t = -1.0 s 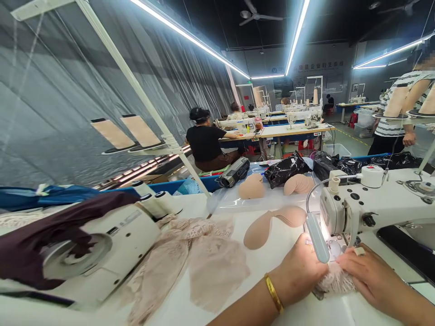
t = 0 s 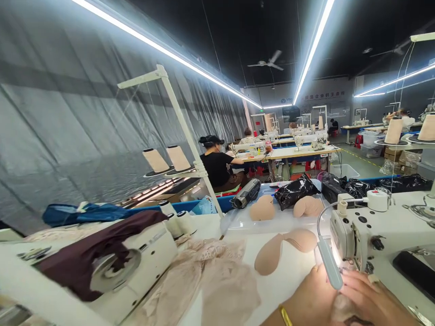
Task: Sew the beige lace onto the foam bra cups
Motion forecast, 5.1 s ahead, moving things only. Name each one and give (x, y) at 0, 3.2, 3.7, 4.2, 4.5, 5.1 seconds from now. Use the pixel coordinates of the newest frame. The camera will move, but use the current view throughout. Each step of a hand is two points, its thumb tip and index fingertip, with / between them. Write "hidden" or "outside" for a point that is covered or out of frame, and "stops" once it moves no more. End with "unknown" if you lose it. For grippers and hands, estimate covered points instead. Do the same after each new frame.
beige lace cup piece: hidden (347, 296) (310, 244) stops
beige lace cup piece: (230, 292) (230, 292) (230, 292) outside outside outside
left hand: (347, 316)/(346, 300) (339, 290)/(336, 293) outside/(327, 321) outside outside (290, 282)/(295, 274)
right hand: (358, 304)/(340, 288) (366, 297)/(347, 293) (368, 302)/(352, 288) outside (337, 324)/(330, 320) outside

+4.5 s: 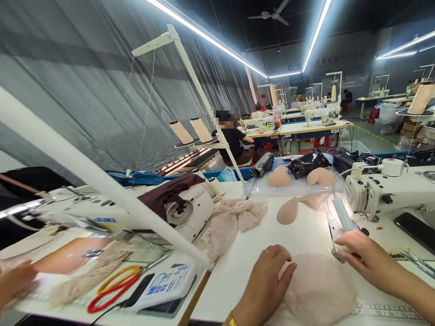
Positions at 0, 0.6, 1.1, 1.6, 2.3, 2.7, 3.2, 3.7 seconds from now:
beige lace cup piece: (318, 288) (313, 271) (313, 271) (322, 275) (321, 239) (319, 233) (316, 232) (329, 231)
left hand: (290, 264)/(291, 265) (303, 228)/(308, 223) (308, 192)/(305, 190) (321, 258)/(315, 248) (326, 259)/(319, 256) (332, 244)/(331, 250) (340, 245)/(337, 250) (341, 242)/(341, 238)
right hand: (340, 253)/(334, 251) (327, 257)/(327, 256) (325, 249)/(320, 239) (330, 238)/(323, 232) (344, 248)/(337, 252) (359, 244)/(347, 247) (362, 245)/(348, 249) (362, 242)/(346, 240)

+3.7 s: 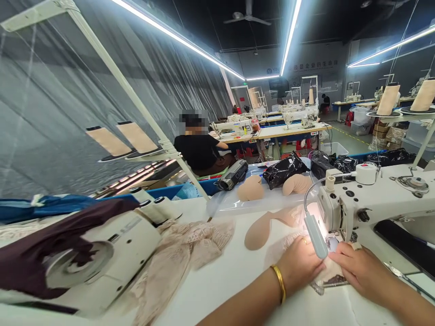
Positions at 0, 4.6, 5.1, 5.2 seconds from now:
beige lace cup piece: (309, 254) (352, 292) (340, 290) (339, 291)
left hand: (323, 266)/(323, 261) (348, 305)/(341, 277) (332, 283)/(325, 282) unknown

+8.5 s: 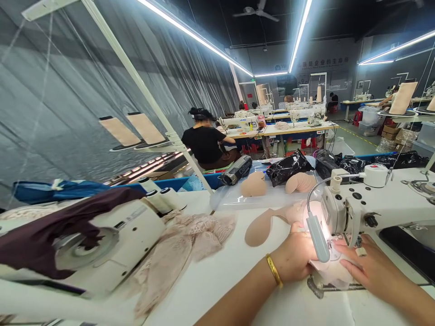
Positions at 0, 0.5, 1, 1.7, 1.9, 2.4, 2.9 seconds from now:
beige lace cup piece: (334, 268) (337, 269) (337, 268) (337, 265) (330, 256) (324, 257) (306, 225)
right hand: (345, 259)/(342, 261) (350, 251)/(340, 240) (350, 253)/(340, 243) (349, 265)/(340, 264) (347, 277)/(343, 288) (347, 262)/(333, 257) (345, 259)/(334, 255)

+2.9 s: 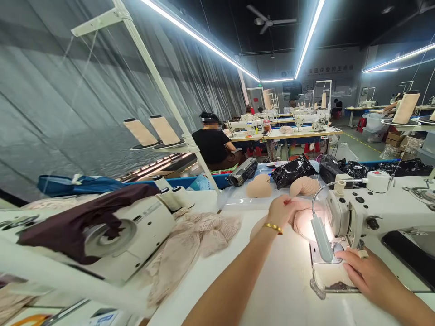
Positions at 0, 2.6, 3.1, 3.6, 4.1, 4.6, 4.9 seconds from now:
beige lace cup piece: (296, 208) (194, 297) (240, 261) (260, 289) outside (266, 309) (245, 264)
beige lace cup piece: (309, 226) outside (295, 325) (304, 307) (312, 290) (317, 301) (315, 313)
metal thread snips: hidden hidden hidden (399, 292) outside (368, 309) (388, 304)
bunch of beige lace fabric: (189, 248) (189, 248) (186, 240) (172, 263) stops
left hand: (291, 198)/(290, 203) outside/(284, 324) (201, 263)/(211, 250) unknown

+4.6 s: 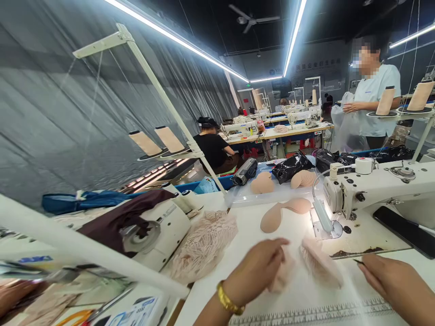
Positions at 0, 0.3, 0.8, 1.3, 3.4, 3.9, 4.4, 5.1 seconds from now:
beige lace cup piece: (282, 270) (262, 238) stops
beige lace cup piece: (321, 263) (319, 271) (324, 253) (330, 275) hidden (307, 230) (305, 237) (304, 236)
metal thread snips: (360, 263) (375, 258) (398, 250) stops
left hand: (283, 261)/(294, 252) (293, 255)/(309, 248) (303, 241)/(316, 237) (316, 278)/(317, 251) unknown
right hand: (362, 265)/(368, 276) (367, 258)/(362, 252) (331, 247)/(319, 252) (325, 260)/(321, 258) unknown

